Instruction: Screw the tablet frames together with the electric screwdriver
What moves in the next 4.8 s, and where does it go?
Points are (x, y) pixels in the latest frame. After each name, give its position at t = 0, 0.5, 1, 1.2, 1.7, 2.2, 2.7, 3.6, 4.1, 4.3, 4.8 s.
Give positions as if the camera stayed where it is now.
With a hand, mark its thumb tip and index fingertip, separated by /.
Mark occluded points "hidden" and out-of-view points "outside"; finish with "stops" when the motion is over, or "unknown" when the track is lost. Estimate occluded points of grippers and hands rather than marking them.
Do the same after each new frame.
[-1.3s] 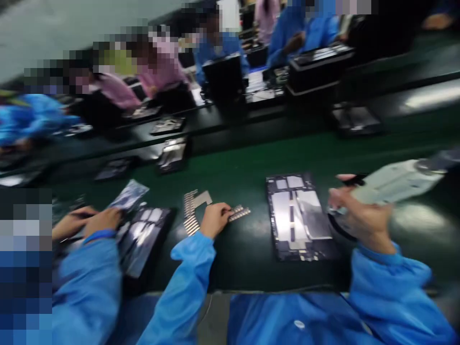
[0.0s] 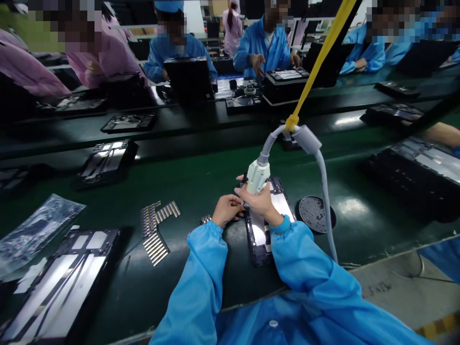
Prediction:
white electric screwdriver: (257, 176) (251, 181) (290, 181) (332, 183) (349, 188) (335, 188) (330, 183) (267, 175) (278, 173) (297, 168) (269, 175)
left hand: (251, 206)/(242, 205) (245, 207)/(243, 204) (232, 215)/(231, 213) (204, 220)/(199, 215) unknown
right hand: (235, 190)/(238, 186) (231, 195)/(234, 189) (254, 195)/(259, 180) (294, 192)/(299, 186) (316, 192)/(319, 186) (309, 192)/(312, 189) (288, 191)/(289, 179) (245, 188)/(248, 185) (253, 185)/(255, 177) (263, 179)/(265, 170) (247, 188)/(247, 182)

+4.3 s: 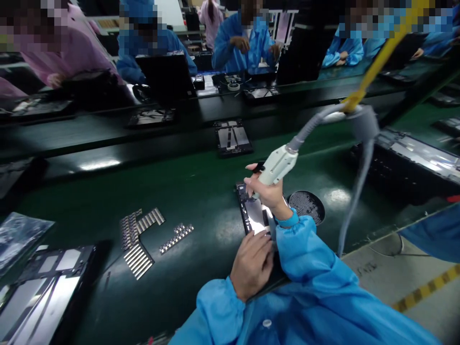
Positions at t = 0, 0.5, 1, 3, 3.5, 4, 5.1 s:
white electric screwdriver: (277, 165) (251, 174) (247, 179) hidden (249, 192) (334, 168) (321, 177)
black and silver tablet frame: (257, 222) (263, 220) (263, 219) (222, 139) stops
black and silver tablet frame: (232, 137) (232, 137) (232, 137) hidden hidden hidden (266, 217)
left hand: (266, 253)/(275, 240) (277, 264)/(280, 245) (276, 262)/(280, 244) unknown
right hand: (244, 179)/(246, 169) (230, 189)/(230, 183) (226, 196)/(227, 189) unknown

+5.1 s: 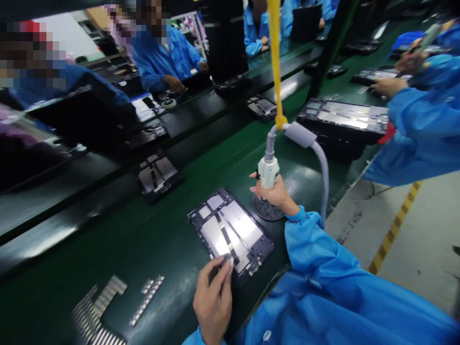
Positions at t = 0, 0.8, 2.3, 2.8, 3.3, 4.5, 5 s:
white electric screwdriver: (268, 172) (197, 205) (267, 172) (269, 175) (260, 176) (200, 197) (199, 197)
left hand: (226, 271)/(230, 262) (204, 236)/(201, 236) (150, 292)/(140, 295) (156, 285)/(152, 287) unknown
right hand: (252, 189)/(253, 178) (173, 240)/(174, 223) (242, 195)/(249, 184) (248, 191)/(250, 184) (242, 192)/(245, 183) (180, 223)/(182, 214) (180, 223)/(183, 217)

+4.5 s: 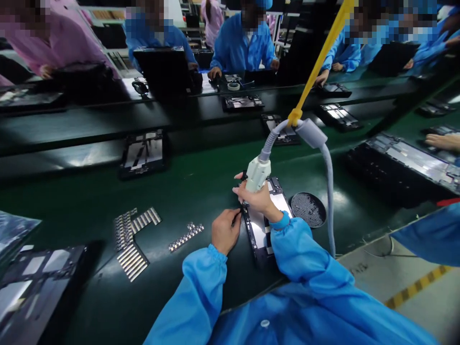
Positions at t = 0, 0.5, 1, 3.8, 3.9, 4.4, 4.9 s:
white electric screwdriver: (257, 174) (256, 174) (251, 178) (281, 173) (306, 168) (338, 173) (329, 173)
black and silver tablet frame: (280, 129) (280, 129) (280, 129) hidden hidden (257, 220) (264, 214)
right hand: (233, 189)/(235, 182) (232, 189)/(234, 185) (230, 192)/(233, 186) (269, 185)/(277, 183) (288, 180)/(291, 176) (313, 178)/(317, 177) (309, 180)/(311, 176)

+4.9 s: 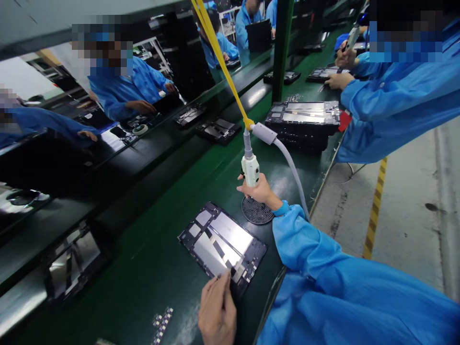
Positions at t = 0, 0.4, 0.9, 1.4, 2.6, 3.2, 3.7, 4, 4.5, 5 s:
white electric screwdriver: (250, 170) (247, 173) (216, 201) (176, 231) (178, 231) (179, 239) (178, 240) (174, 230) (172, 231) (171, 233)
left hand: (226, 286)/(231, 274) (200, 285)/(198, 281) (197, 258)/(198, 259) (199, 255)/(196, 259) (196, 256)/(194, 258) (197, 269)/(200, 272) (201, 268)/(197, 268) (205, 268)/(197, 269) stops
right hand: (238, 188)/(239, 181) (236, 189)/(238, 181) (192, 235)/(195, 214) (157, 270)/(158, 250) (159, 270)/(162, 250) (158, 279)/(160, 256) (156, 278)/(157, 257) (157, 265)/(158, 250) (157, 266)/(159, 252) (154, 267)/(155, 251)

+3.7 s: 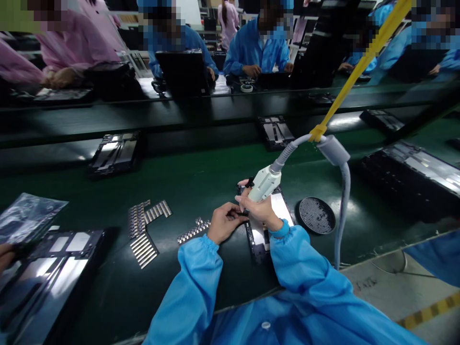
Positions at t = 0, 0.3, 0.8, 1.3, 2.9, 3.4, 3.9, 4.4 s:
white electric screwdriver: (264, 184) (260, 175) (256, 175) (258, 176) (268, 194) (270, 190) (298, 181) (300, 186)
black and silver tablet frame: (276, 131) (276, 131) (276, 131) (276, 131) (254, 134) (249, 143) (267, 230) (263, 231)
left hand: (248, 217)/(241, 214) (250, 219)/(241, 215) (249, 219)/(240, 215) (249, 218)/(240, 216) (243, 165)/(245, 156) (231, 164)/(235, 152) (257, 271)/(253, 241) (234, 227)/(231, 210)
right hand: (236, 196)/(241, 183) (235, 188)/(239, 180) (233, 189)/(236, 181) (234, 188)/(238, 179) (262, 205)/(264, 201) (266, 196)/(266, 186) (281, 193)/(279, 183) (278, 202)/(272, 189)

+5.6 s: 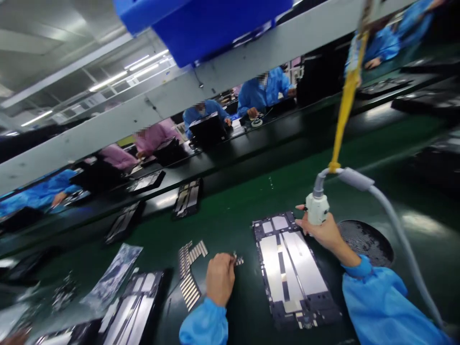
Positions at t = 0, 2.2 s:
white electric screwdriver: (317, 208) (367, 195)
right hand: (296, 220)/(299, 217) (345, 204)/(348, 197)

